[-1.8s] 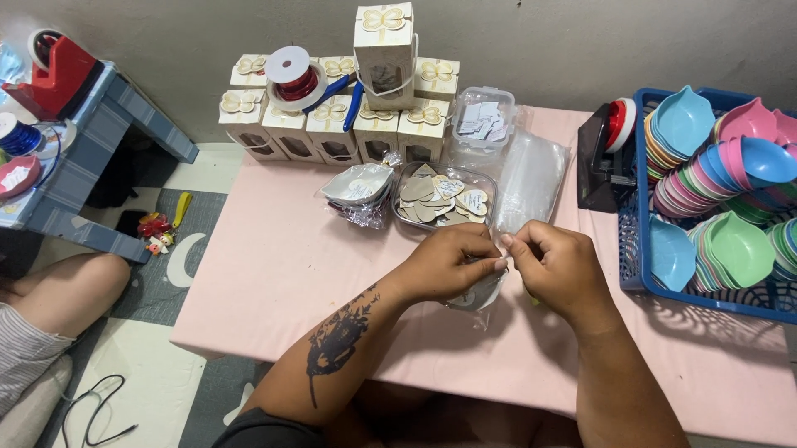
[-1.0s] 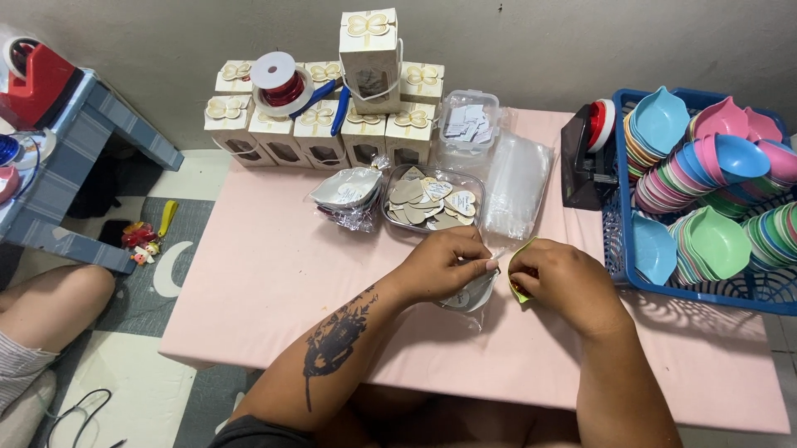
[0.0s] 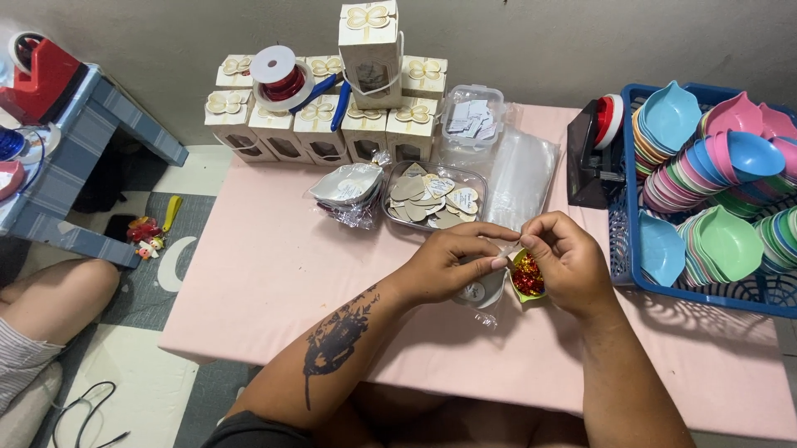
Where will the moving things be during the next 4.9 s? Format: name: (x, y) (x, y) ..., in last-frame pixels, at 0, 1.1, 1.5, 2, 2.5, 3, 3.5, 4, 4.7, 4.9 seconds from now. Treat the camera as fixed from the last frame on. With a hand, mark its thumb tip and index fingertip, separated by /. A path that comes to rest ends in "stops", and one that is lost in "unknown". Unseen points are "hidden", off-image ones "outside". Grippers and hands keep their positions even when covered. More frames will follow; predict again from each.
white leaf-shaped dish in a clear plastic bag: (479, 286) (470, 281) (474, 268) (465, 296) (455, 305) (454, 308) (455, 311) (457, 301) stops
red metallic twist tie: (519, 240) (498, 253) (516, 227) hidden hidden hidden (521, 281) (495, 277) hidden hidden
left hand: (503, 263)/(509, 266) (490, 253)/(499, 254) (489, 241)/(498, 241) (501, 274)/(504, 279) (503, 284)/(493, 296) (499, 288)/(497, 297) (498, 295)/(504, 297) (497, 272)/(516, 279) (492, 283)/(501, 283) (492, 286)/(502, 286)
right hand: (526, 239)/(527, 243) (502, 245)/(503, 241) (530, 225)/(528, 228) (503, 254)/(500, 257) (505, 270)/(496, 268) (505, 280)/(493, 274) (507, 294)/(496, 282) (506, 272)/(498, 274) stops

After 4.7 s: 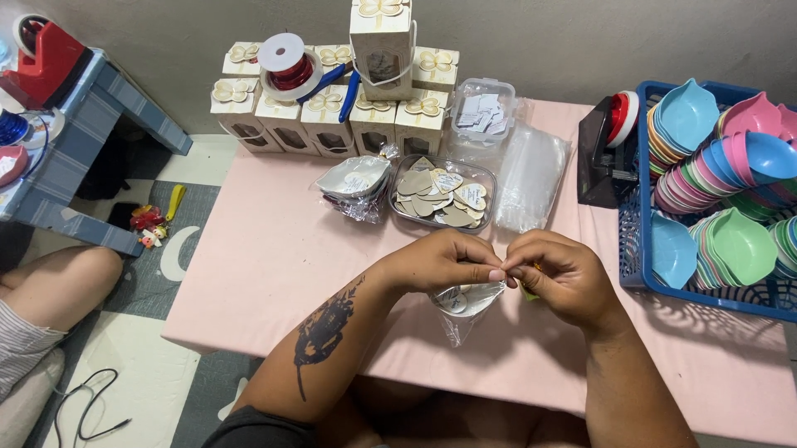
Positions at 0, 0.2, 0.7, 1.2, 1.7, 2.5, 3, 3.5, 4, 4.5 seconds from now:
white leaf-shaped dish in a clear plastic bag: (464, 299) (464, 301) (463, 301) (470, 292) (470, 292) (468, 292) (455, 301) (451, 302) stops
red metallic twist tie: hidden hidden hidden hidden hidden (508, 273) (509, 280) (503, 283) stops
left hand: (499, 281)/(508, 281) (499, 284)/(509, 284) (497, 284)/(501, 284) (498, 276)/(503, 264) (496, 260)/(496, 254) (504, 262)/(504, 261) (503, 284)/(502, 283) (494, 290)/(492, 287) stops
right hand: (513, 268)/(508, 267) (515, 272)/(506, 271) (506, 274)/(501, 273) (507, 267)/(503, 262) (512, 261)/(507, 253) (507, 265)/(509, 250) (513, 280)/(509, 273) (506, 278)/(497, 277) (499, 281)/(496, 278) (502, 286)/(495, 282)

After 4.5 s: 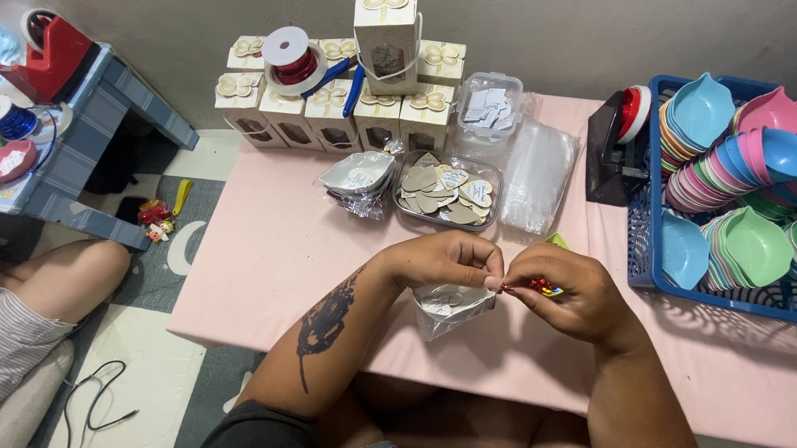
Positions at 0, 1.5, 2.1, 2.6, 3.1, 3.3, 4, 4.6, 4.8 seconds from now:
white leaf-shaped dish in a clear plastic bag: (452, 302) (473, 303) (467, 296) (472, 294) (474, 296) (477, 294) (470, 296) stops
red metallic twist tie: (503, 287) (514, 266) (506, 259) (505, 257) (509, 263) (509, 264) (507, 265) (508, 273) (511, 271)
left hand: (498, 288)/(501, 288) (500, 278)/(501, 270) (500, 273)/(500, 263) (497, 268)/(496, 252) (497, 272)/(496, 259) (494, 270)/(494, 260) (501, 269)/(501, 261) (503, 275)/(505, 267) (505, 276)/(507, 265)
right hand: (507, 286)/(499, 282) (519, 271)/(516, 271) (516, 261)/(507, 260) (513, 255)/(507, 251) (514, 260)/(508, 259) (515, 262)/(513, 263) (519, 269)/(510, 261) (513, 273)/(510, 269) (517, 274)/(519, 270)

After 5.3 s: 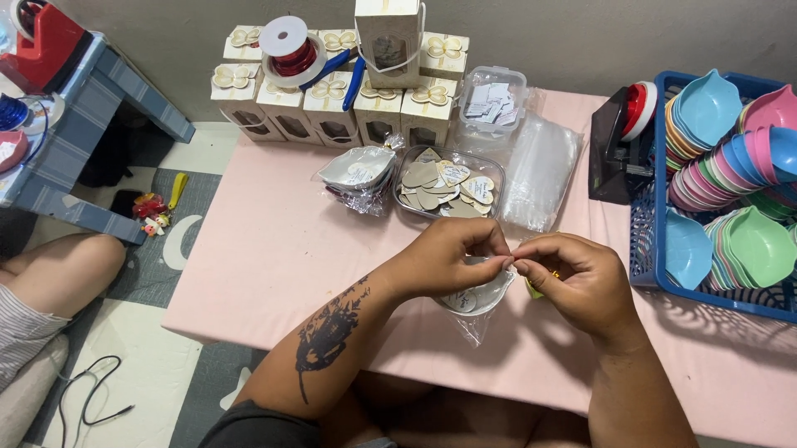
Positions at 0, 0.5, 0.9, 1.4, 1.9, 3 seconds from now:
white leaf-shaped dish in a clear plastic bag: (474, 292) (476, 288) (488, 248) (487, 245) (494, 244) (367, 156)
left hand: (507, 265)/(506, 258) (505, 262)/(504, 254) (503, 255)/(507, 214) (494, 254)/(512, 224) (490, 263)/(519, 215) (387, 171)/(365, 128)
right hand: (516, 264)/(518, 254) (516, 254)/(513, 249) (536, 241)/(537, 236) (529, 239)/(529, 233) (533, 251)/(532, 253) (523, 232)/(527, 214)

